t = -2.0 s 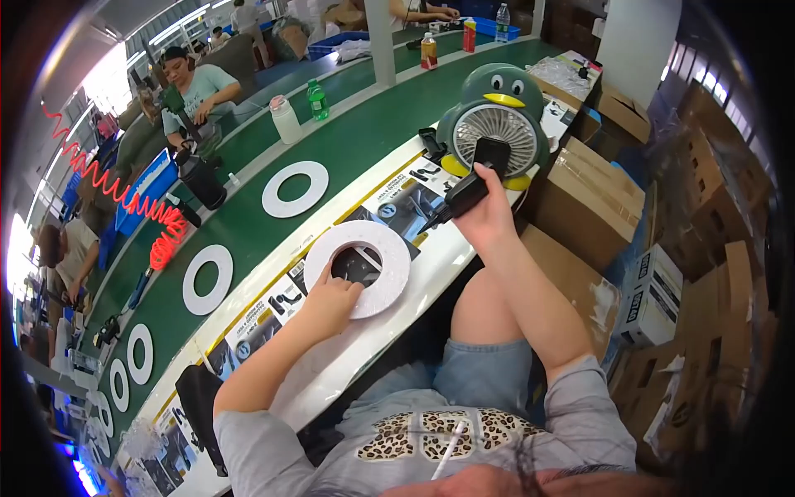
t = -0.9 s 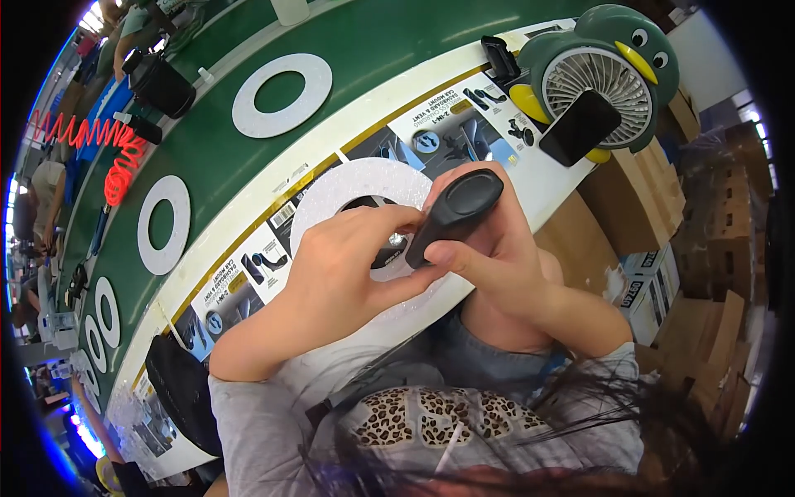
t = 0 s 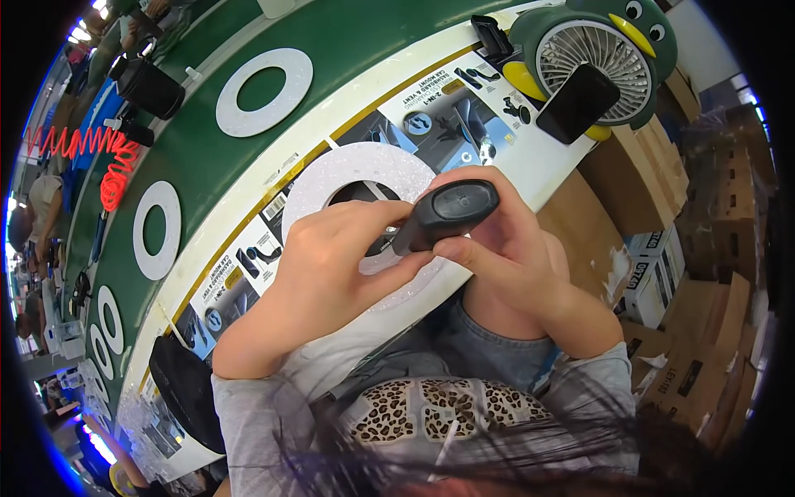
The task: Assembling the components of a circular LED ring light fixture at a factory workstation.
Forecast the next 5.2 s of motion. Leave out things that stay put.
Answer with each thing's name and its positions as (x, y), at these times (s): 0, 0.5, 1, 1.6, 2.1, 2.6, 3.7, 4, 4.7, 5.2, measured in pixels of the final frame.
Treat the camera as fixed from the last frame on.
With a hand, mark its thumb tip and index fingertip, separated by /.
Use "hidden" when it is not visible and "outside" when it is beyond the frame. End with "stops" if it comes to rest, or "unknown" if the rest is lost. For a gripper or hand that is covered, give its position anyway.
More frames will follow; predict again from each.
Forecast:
black glue squeeze bottle: (447, 214) (451, 214) (454, 215) (452, 217) (412, 257) (389, 266) (405, 276) (407, 275) (454, 233) (462, 219)
left hand: (418, 259)/(410, 214) (422, 256)/(414, 211) (421, 256)/(414, 214) (418, 252)/(413, 214) (400, 290)/(379, 247) (384, 290)/(366, 258) (402, 307)/(383, 267) (405, 297)/(383, 277) (453, 266)/(435, 235) (459, 258)/(437, 220)
right hand: (435, 253)/(437, 181) (439, 253)/(443, 181) (437, 250)/(444, 183) (435, 249)/(441, 185) (401, 296)/(398, 225) (388, 289)/(385, 237) (404, 308)/(405, 251) (409, 305)/(407, 249) (448, 267)/(458, 205) (455, 257)/(467, 184)

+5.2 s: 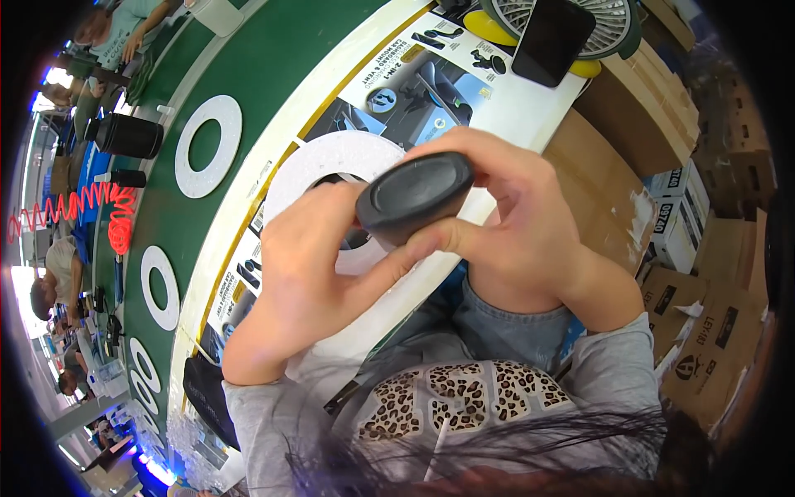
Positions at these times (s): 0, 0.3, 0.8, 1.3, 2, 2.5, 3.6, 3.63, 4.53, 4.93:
black glue squeeze bottle: (414, 199) (401, 121) (407, 115) (370, 130) (357, 133) (338, 117) (386, 94) (386, 92) (325, 122) (337, 120)
left hand: (424, 242)/(386, 206) (414, 177)/(377, 125) (403, 154)/(375, 125) (390, 174)/(352, 137) (372, 169)/(335, 141) (349, 149)/(323, 122) (382, 133)/(352, 103) (382, 133)/(353, 103) (324, 158)/(292, 127) (333, 154)/(301, 127)
right hand: (412, 243)/(407, 160) (399, 181)/(393, 91) (400, 150)/(404, 82) (368, 176)/(364, 100) (353, 176)/(351, 105) (329, 156)/(333, 96) (373, 130)/(381, 66) (374, 129)/(380, 65) (352, 153)/(340, 103) (360, 152)/(352, 106)

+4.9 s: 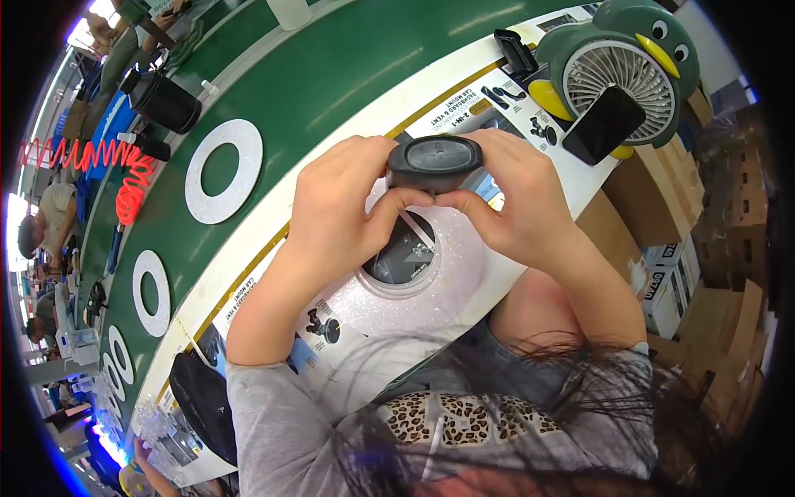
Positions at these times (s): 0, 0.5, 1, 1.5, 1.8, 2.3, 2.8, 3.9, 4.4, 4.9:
black glue squeeze bottle: (432, 164) (423, 168) (418, 164) (423, 159) (428, 147) (426, 141) (436, 140) (442, 131) (452, 124) (455, 117)
white glittery ring: (401, 252) (401, 252) (401, 252) (401, 252) (401, 252) (401, 252) (401, 252) (401, 252) (397, 247) (306, 82)
left hand: (417, 194)/(398, 160) (409, 200)/(391, 157) (399, 193)/(383, 162) (402, 188)/(387, 155) (407, 177)/(393, 142) (404, 165)/(394, 138) (421, 168)/(403, 134) (414, 186)/(392, 138) (367, 329)/(393, 286) (316, 115)/(315, 89)
right hand: (444, 199)/(452, 155) (438, 195)/(442, 155) (433, 192)/(436, 152) (436, 187)/(441, 147) (438, 174)/(444, 138) (434, 169)/(442, 130) (445, 168)/(456, 132) (453, 161)/(466, 126) (460, 154)/(473, 118) (465, 146)/(477, 108)

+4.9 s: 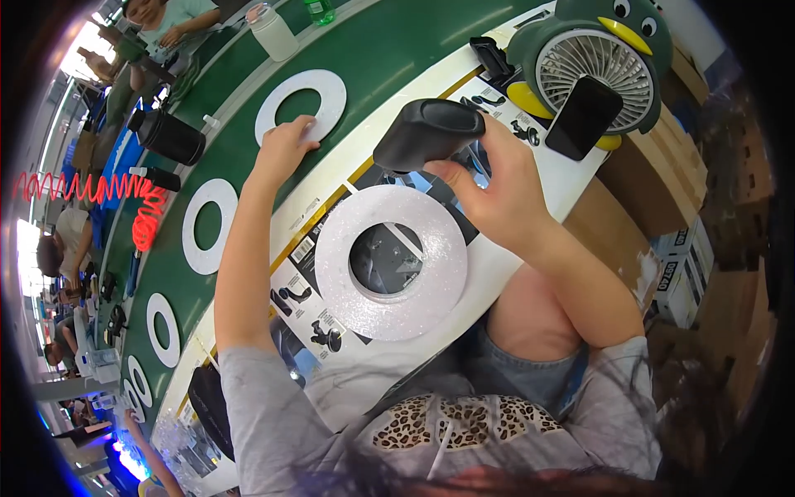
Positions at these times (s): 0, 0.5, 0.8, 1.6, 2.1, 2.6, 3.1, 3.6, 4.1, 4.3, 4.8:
black glue squeeze bottle: (422, 134) (394, 174) (393, 180) (395, 180) (387, 172) (385, 169) (380, 171) (346, 185) stops
white glittery ring: (301, 111) (256, 165) stops
left hand: (313, 140)/(310, 115) (380, 217)/(367, 169) (388, 218)/(368, 179) (383, 210)/(364, 182) (372, 200)/(357, 171) (368, 194)/(356, 173) (364, 201)/(347, 175) (340, 216)/(321, 191) stops
right hand: (435, 160)/(442, 123) (409, 198)/(411, 165) (411, 203)/(408, 169) unknown

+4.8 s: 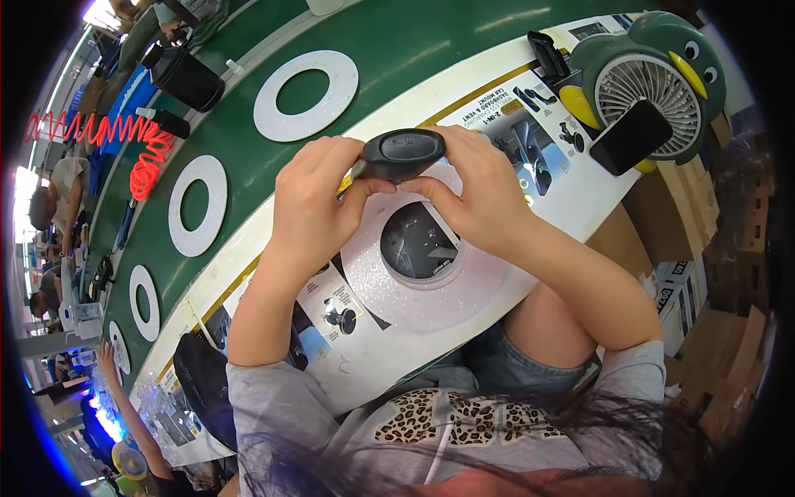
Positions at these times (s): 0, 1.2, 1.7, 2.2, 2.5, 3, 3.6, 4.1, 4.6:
black glue squeeze bottle: (399, 155) (406, 175) (404, 178) (377, 215) (374, 215) (370, 217) (365, 237) (364, 237) (340, 251)
left hand: (381, 182)/(368, 161) (391, 206)/(375, 178) (395, 211)/(374, 177) (377, 248)/(354, 217) (375, 245)/(353, 219) (376, 248)/(350, 222) (374, 264)/(353, 238) (370, 263)/(346, 239) (351, 272)/(327, 254)

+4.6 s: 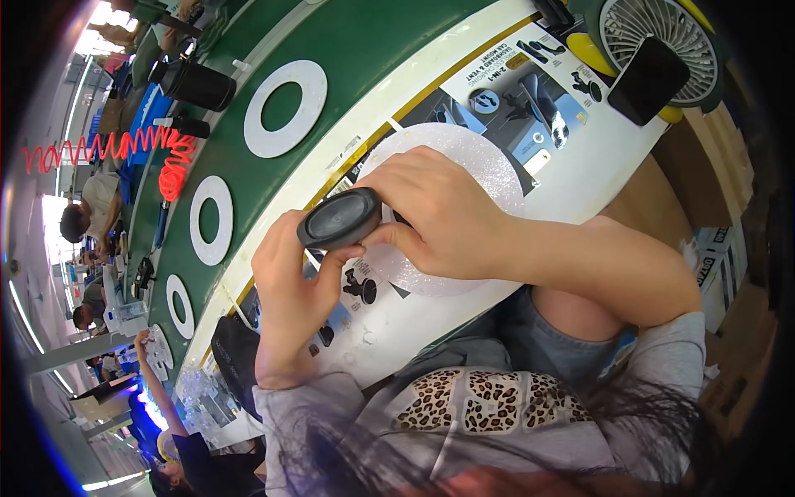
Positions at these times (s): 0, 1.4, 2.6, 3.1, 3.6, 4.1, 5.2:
black glue squeeze bottle: (342, 220) (346, 202) (418, 256) (488, 236) (484, 253) (482, 252) (498, 258)
left hand: (357, 240)/(329, 224) (353, 222)/(331, 206) (357, 255)/(378, 225) (297, 198)/(296, 183) (301, 184)/(305, 171) stops
right hand: (380, 234)/(363, 193) (386, 211)/(367, 177) (403, 272)/(418, 226) (459, 276)/(453, 237) (465, 279)/(461, 246) (461, 276)/(457, 248) (477, 280)/(474, 250)

